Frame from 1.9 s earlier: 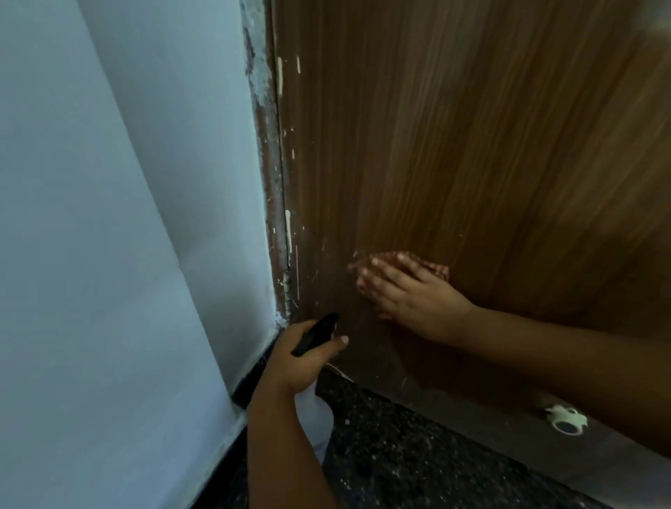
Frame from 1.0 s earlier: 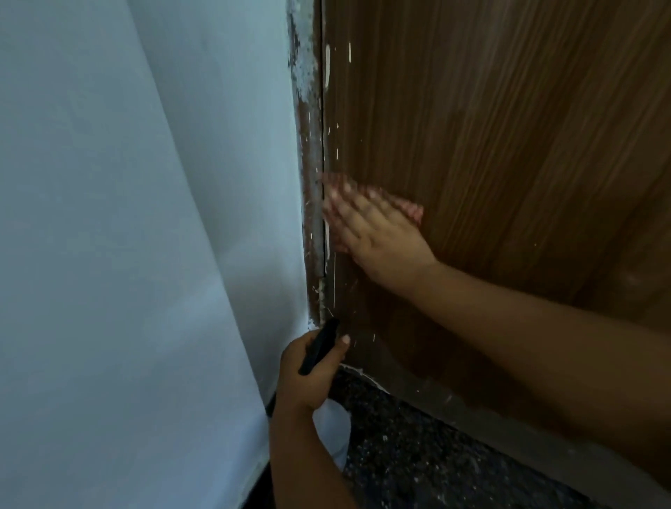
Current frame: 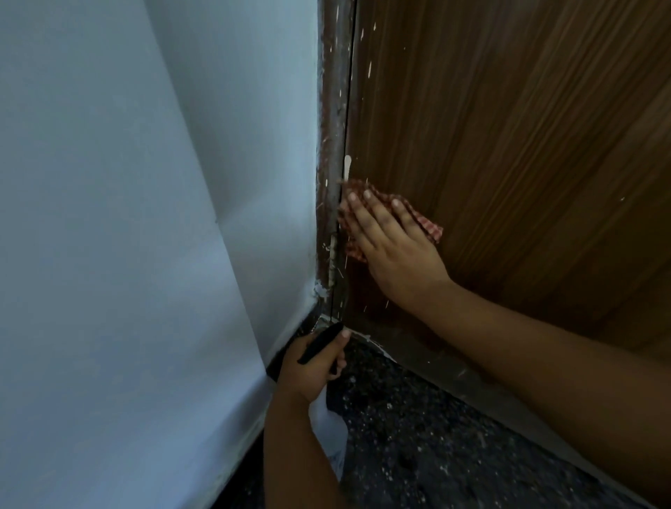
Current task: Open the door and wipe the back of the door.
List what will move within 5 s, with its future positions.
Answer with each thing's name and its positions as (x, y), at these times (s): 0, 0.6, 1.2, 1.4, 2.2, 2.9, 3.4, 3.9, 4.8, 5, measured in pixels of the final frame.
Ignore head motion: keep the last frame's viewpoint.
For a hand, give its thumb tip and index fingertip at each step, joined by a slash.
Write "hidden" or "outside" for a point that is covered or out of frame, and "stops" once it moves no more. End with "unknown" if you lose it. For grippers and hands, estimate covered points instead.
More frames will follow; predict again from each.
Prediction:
red checkered cloth: (386, 213) (377, 329) (513, 158) (497, 186) (449, 346) (601, 388) (568, 414) (581, 418) (575, 426) (556, 421)
translucent spray bottle with black trigger: (325, 422) (336, 412) (380, 438) (376, 430) (378, 423) (422, 422) (425, 429) (430, 440) (476, 452) (478, 473)
left hand: (349, 330)/(348, 352) (365, 328)/(366, 346) (414, 363)/(408, 384) (424, 372)/(418, 382) (420, 363)/(418, 365) (483, 369)/(472, 374) (493, 378)/(480, 378) (497, 388)/(487, 389) (556, 399)/(537, 398) (544, 432)/(535, 429)
right hand: (368, 247)/(352, 200) (365, 353)/(343, 329) (464, 208)/(479, 137) (458, 228)/(460, 163) (439, 379)/(409, 352) (550, 378)/(641, 376) (538, 408)/(599, 426) (606, 421)/(615, 441) (608, 433)/(592, 424) unknown

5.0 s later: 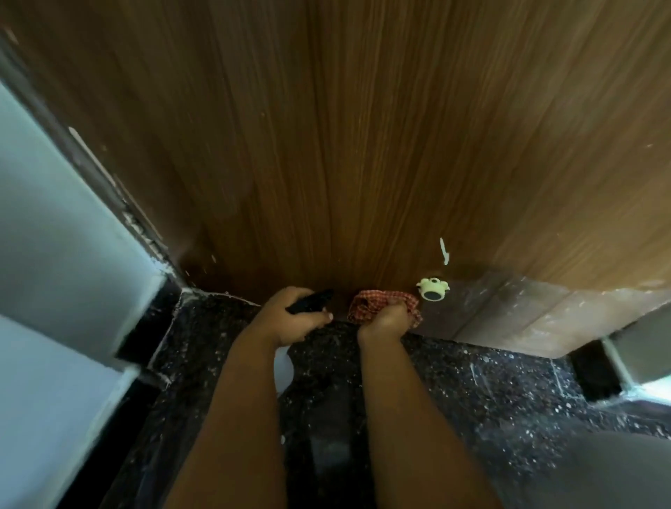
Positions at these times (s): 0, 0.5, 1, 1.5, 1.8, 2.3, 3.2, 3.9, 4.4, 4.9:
red checkered cloth: (374, 305) (351, 307) (330, 309) (272, 297) (361, 304) (264, 292) (419, 330) (516, 364) (502, 283) (526, 298)
translucent spray bottle with black trigger: (283, 361) (294, 378) (260, 383) (237, 407) (247, 409) (221, 412) (278, 372) (402, 385) (390, 399) (409, 378)
left hand: (331, 314)/(327, 314) (340, 321)/(337, 318) (296, 321)/(296, 324) (273, 341)/(271, 331) (283, 339)/(280, 338) (257, 340)/(251, 342) (322, 300)/(317, 303) (468, 335)/(452, 338) (439, 320)/(428, 324) (460, 305)/(454, 308)

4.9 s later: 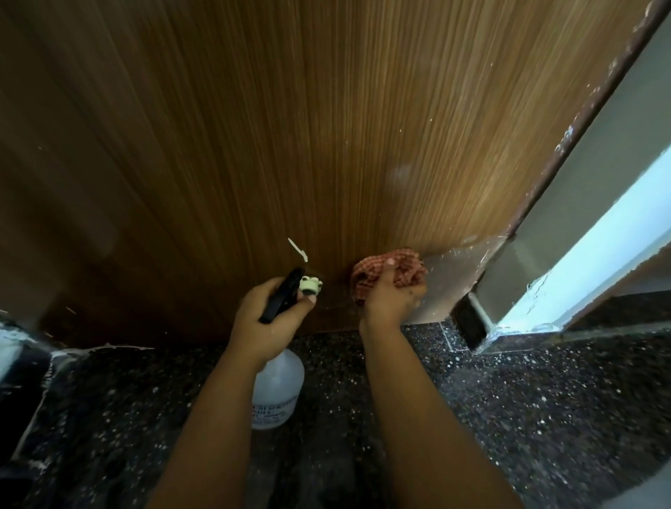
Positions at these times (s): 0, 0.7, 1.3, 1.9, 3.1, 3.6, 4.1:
red checkered cloth: (385, 272) (330, 310) (364, 281) (419, 310) (447, 266) (450, 273) (434, 285)
translucent spray bottle with black trigger: (277, 376) (271, 387) (296, 374) (357, 342) (374, 342) (376, 342) (369, 377)
left hand: (313, 293)/(307, 298) (302, 300)/(296, 306) (333, 297)/(324, 303) (422, 294)/(410, 297) (404, 270)/(395, 278) (410, 272)/(400, 277) (402, 307)/(394, 313)
right hand: (390, 262)/(419, 276) (328, 304)/(335, 307) (365, 274)/(369, 283) (413, 308)/(413, 320) (460, 255)/(481, 264) (455, 262)/(479, 265) (440, 281)/(459, 285)

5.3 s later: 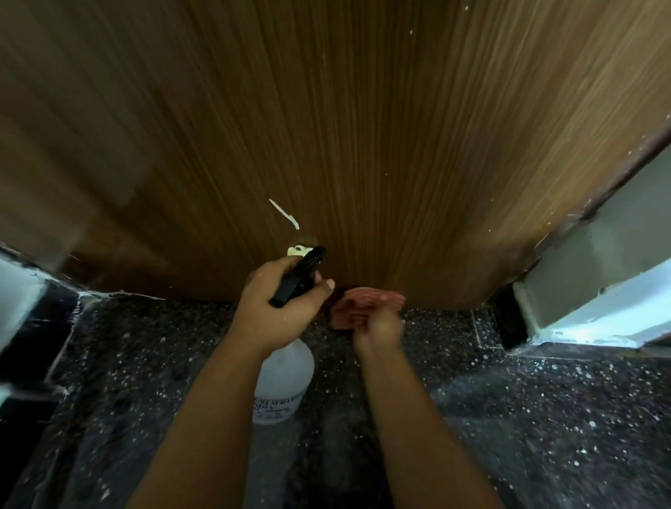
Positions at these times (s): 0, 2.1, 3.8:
red checkered cloth: (365, 305) (401, 303) (62, 288)
translucent spray bottle with black trigger: (282, 369) (260, 371) outside
left hand: (327, 278)/(318, 284) (296, 283)/(289, 287) outside
right hand: (372, 303)/(366, 295) (418, 296)/(411, 303) (68, 287)/(48, 291)

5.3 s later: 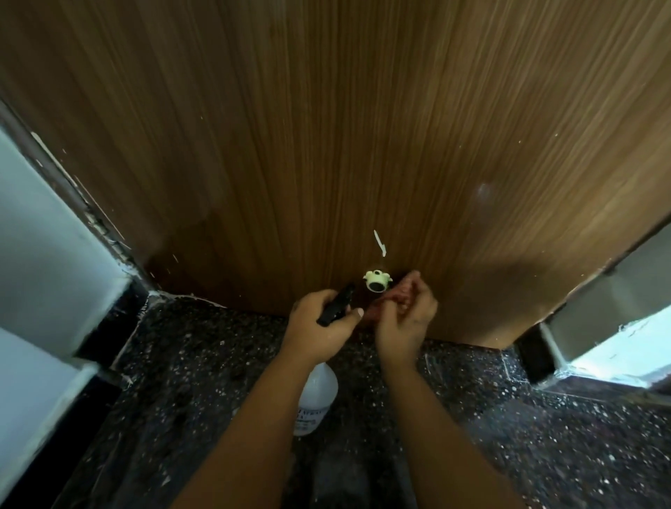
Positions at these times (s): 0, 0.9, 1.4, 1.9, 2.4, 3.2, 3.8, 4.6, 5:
red checkered cloth: (392, 300) (373, 274) (366, 281) (366, 283) (368, 288) (382, 313) (399, 295) (365, 288) (434, 309)
translucent spray bottle with black trigger: (317, 386) (313, 371) (314, 376) (310, 374) (309, 372) (322, 367) (323, 365) (307, 365) (314, 379)
left hand: (361, 308)/(350, 317) (351, 291)/(343, 295) (357, 296)/(350, 301) (353, 297)/(344, 303) (353, 300)/(344, 305) (363, 292)/(356, 296) (365, 290)/(357, 294) (349, 285)/(344, 285) (368, 310)/(357, 315)
right hand: (392, 297)/(416, 276) (382, 268)/(377, 290) (375, 275)/(379, 288) (369, 279)/(384, 290) (378, 274)/(388, 285) (385, 301)/(387, 307) (391, 309)/(382, 279) (370, 288)/(352, 279) (449, 295)/(465, 306)

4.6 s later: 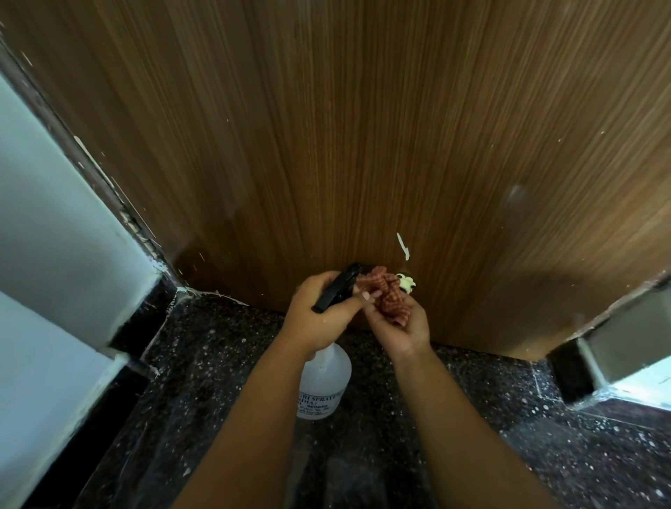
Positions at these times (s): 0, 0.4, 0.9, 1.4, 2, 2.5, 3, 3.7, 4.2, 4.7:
red checkered cloth: (387, 293) (459, 317) (398, 294) (410, 309) (415, 301) (423, 319) (412, 306) (410, 304) (403, 306) (421, 286)
translucent spray bottle with black trigger: (324, 369) (331, 384) (330, 381) (323, 383) (319, 380) (314, 378) (314, 378) (314, 380) (317, 383) (321, 382)
left hand: (369, 290)/(364, 290) (389, 316)/(377, 321) (372, 313)/(366, 316) (368, 311)/(359, 314) (364, 304)/(356, 309) (357, 306)/(350, 310) (359, 305)/(351, 310) (358, 309)/(350, 313) (362, 312)/(355, 315) (368, 309)/(360, 314)
right hand: (391, 293)/(373, 282) (475, 303)/(492, 316) (388, 304)/(406, 275) (410, 317)/(412, 295) (400, 289)/(406, 297) (412, 306)/(426, 305) (413, 310)/(412, 292) (405, 295)/(411, 296) (397, 285)/(406, 296) (406, 266)/(419, 275)

